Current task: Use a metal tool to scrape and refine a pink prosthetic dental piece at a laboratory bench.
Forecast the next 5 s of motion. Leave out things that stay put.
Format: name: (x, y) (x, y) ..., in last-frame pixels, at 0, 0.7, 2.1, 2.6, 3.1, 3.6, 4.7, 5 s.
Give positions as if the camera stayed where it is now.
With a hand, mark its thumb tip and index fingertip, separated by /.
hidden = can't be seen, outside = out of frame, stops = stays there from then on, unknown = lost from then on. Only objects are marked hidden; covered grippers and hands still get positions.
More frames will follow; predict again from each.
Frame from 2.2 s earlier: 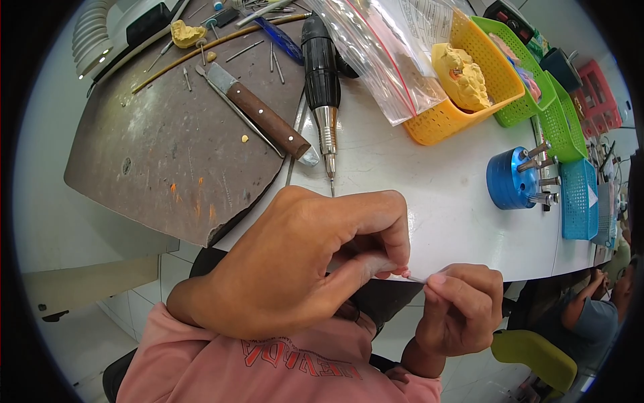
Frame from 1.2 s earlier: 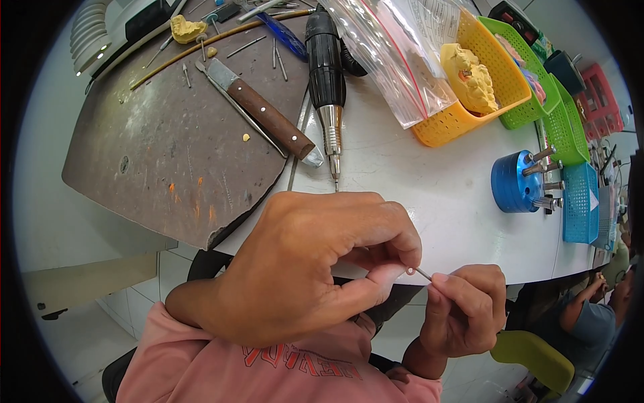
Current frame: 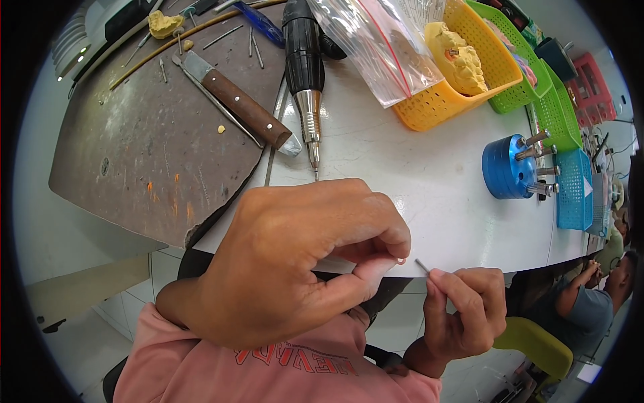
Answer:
small pink dental prosthetic piece: (401, 261) (402, 265) hidden hidden (399, 256) (399, 249) stops
thin metal scraping rod: (423, 266) (412, 273) (410, 263) (438, 269) (418, 269) (414, 268) (417, 249) (421, 244)
left hand: (362, 259)/(387, 252) (362, 257)/(382, 255) (363, 265)/(385, 264) (355, 243)/(379, 252) (355, 253)/(383, 250) (366, 274)/(381, 247) (366, 277)/(381, 257) (368, 274)/(378, 255)
right hand: (420, 276)/(435, 270) (403, 277)/(424, 275) (414, 274)/(430, 267) (432, 282)/(450, 276) (421, 283)/(428, 277) (411, 280)/(424, 277) (411, 272)/(421, 269) (416, 262)/(429, 254)

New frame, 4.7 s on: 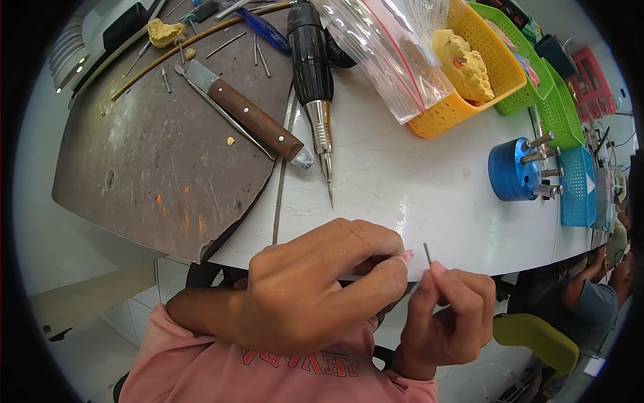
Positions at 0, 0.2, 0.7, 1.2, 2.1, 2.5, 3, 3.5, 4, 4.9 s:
small pink dental prosthetic piece: (408, 255) (409, 252) hidden hidden (150, 142) stops
thin metal scraping rod: (428, 254) (431, 249) (409, 138) stops
orange and white glue box: hidden hidden hidden outside hidden (117, 1) (151, 38) (143, 59) (152, 58) (138, 96)
white conical glue cap: hidden hidden hidden hidden hidden hidden outside (321, 30) hidden hidden
left hand: (378, 283)/(394, 263) (381, 279)/(391, 262) (183, 214)/(161, 198) (157, 154)/(146, 144) (123, 25)/(127, 13) (151, 67)/(160, 31) (137, 106)/(165, 10) (126, 103)/(138, 26) (123, 98)/(142, 40) (150, 139)/(161, 51)
right hand: (421, 275)/(431, 273) (426, 265)/(439, 257) (542, 111)/(543, 117) outside unknown

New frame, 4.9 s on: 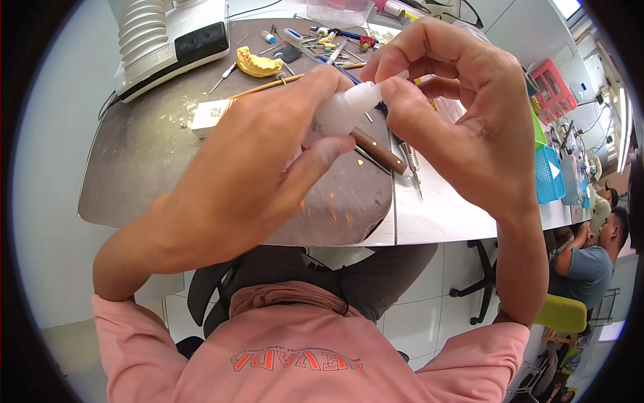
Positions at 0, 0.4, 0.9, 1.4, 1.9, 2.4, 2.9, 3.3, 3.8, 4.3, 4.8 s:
orange and white glue box: (209, 117) (209, 117) (209, 117) (209, 117) (209, 117) (209, 117) (209, 117) (209, 117) (209, 117) (209, 117) (264, 117)
small white glue bottle: (340, 113) (454, 252) (492, 262) (504, 256) (502, 256) (501, 256) (503, 256) (500, 255) (499, 255) (520, 256) (509, 144)
left hand: (332, 152)/(341, 91) (432, 275)/(446, 253) (458, 295)/(466, 264) (483, 292)/(491, 251) (481, 292)/(489, 251) (480, 291)/(493, 251) (479, 293)/(495, 251) (478, 293)/(491, 251) (477, 296)/(491, 248) (460, 319)/(480, 283) (251, 125)/(266, 80)
right hand: (386, 95)/(395, 59) (539, 274)/(507, 240) (485, 270)/(493, 258) (501, 259)/(506, 249) (502, 259)/(506, 250) (503, 258)/(506, 251) (507, 262)/(510, 252) (502, 260)/(507, 252) (501, 261)/(506, 251) (517, 264)/(521, 252) (508, 162)/(514, 119)

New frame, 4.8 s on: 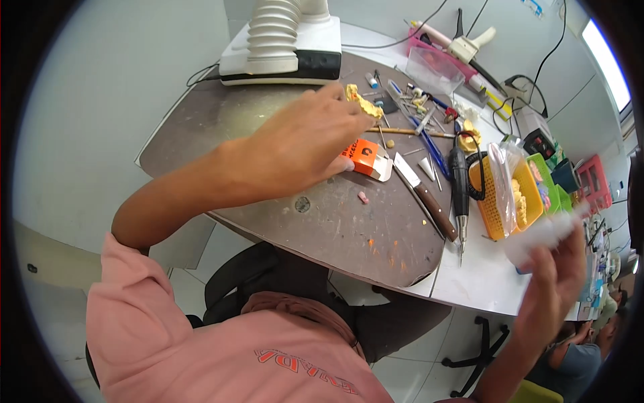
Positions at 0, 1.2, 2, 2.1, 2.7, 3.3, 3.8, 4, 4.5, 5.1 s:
small pink dental prosthetic piece: (363, 197) (363, 197) (363, 197) (363, 197) (363, 197) (363, 197) (363, 197) (363, 197) (357, 203) (460, 271)
orange and white glue box: (362, 158) (376, 114) (384, 128) (384, 128) (461, 27) (438, 66) (441, 61) stops
left hand: (345, 158)/(370, 125) (376, 131)/(385, 94) (381, 145)/(388, 108) (384, 146)/(389, 108) (462, 31)/(448, 17) (449, 62)/(436, 37) (383, 154)/(392, 149) (354, 190)/(365, 186) (341, 205)/(350, 199) (455, 285)/(464, 267)
right hand: (536, 251)/(550, 217) (431, 163)/(439, 164) (422, 131)/(424, 124) (415, 132)/(417, 122) (572, 235)/(573, 221) (500, 270)/(501, 255) (431, 174)/(432, 172) (421, 140)/(421, 135) (514, 265)/(517, 256) (490, 251)/(495, 243)

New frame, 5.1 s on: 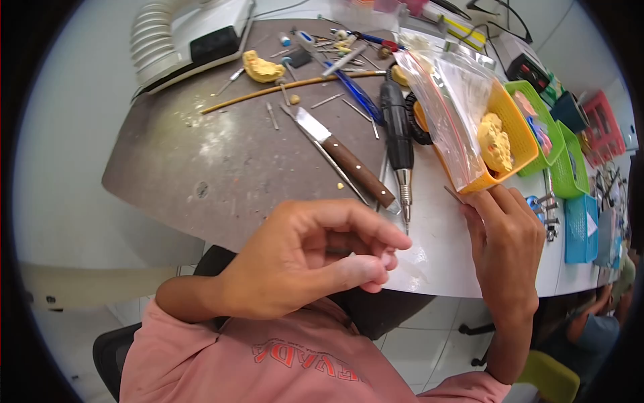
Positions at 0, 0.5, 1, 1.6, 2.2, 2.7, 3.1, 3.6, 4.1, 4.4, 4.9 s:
small pink dental prosthetic piece: (390, 251) (411, 273) (425, 287) (440, 285) (452, 284) (452, 284) (452, 284) hidden hidden hidden hidden
thin metal scraping rod: (453, 194) (456, 192) (461, 208) (486, 282) (484, 289) (463, 288) (459, 287) (465, 282) (460, 284) (503, 276) (490, 284)
left hand: (375, 273)/(399, 243) (405, 290)/(410, 259) (424, 301)/(423, 277) (421, 300)/(441, 291) (434, 289)/(446, 279) (433, 290)/(444, 279) (431, 290)/(442, 279) (430, 290)/(442, 279) (427, 291)/(444, 281) (434, 293)/(456, 287) (445, 286)/(461, 279)
right hand: (468, 212)/(472, 201) (472, 197)/(480, 194) (481, 209)/(484, 204) (487, 286)/(494, 274) (488, 290)/(492, 282) (466, 294)/(473, 281) (463, 296)/(468, 282) (467, 289)/(474, 275) (465, 290)/(468, 275) (505, 282)/(510, 269) (487, 290)/(496, 276)

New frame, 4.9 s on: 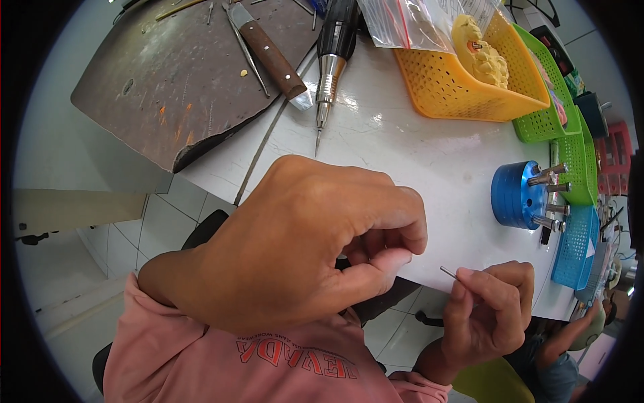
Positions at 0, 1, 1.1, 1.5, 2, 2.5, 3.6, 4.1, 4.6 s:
thin metal scraping rod: (449, 273) (424, 260) (423, 260) (425, 260) (450, 260) (439, 274) (417, 263) (439, 270) (430, 276)
left hand: (377, 253)/(403, 250) (381, 254)/(403, 248) (382, 255)/(403, 248) (380, 257)/(402, 247) (376, 252)/(400, 246) (369, 251)/(398, 251) (375, 277)/(387, 257) (381, 283)/(392, 262) (380, 283)/(393, 260)
right hand: (445, 280)/(462, 264) (430, 273)/(441, 253) (429, 273)/(440, 253) (428, 277)/(439, 256) (454, 267)/(465, 256) (437, 285)/(453, 272) (419, 274)/(429, 266) (442, 287)/(454, 268) (434, 284)/(448, 270)

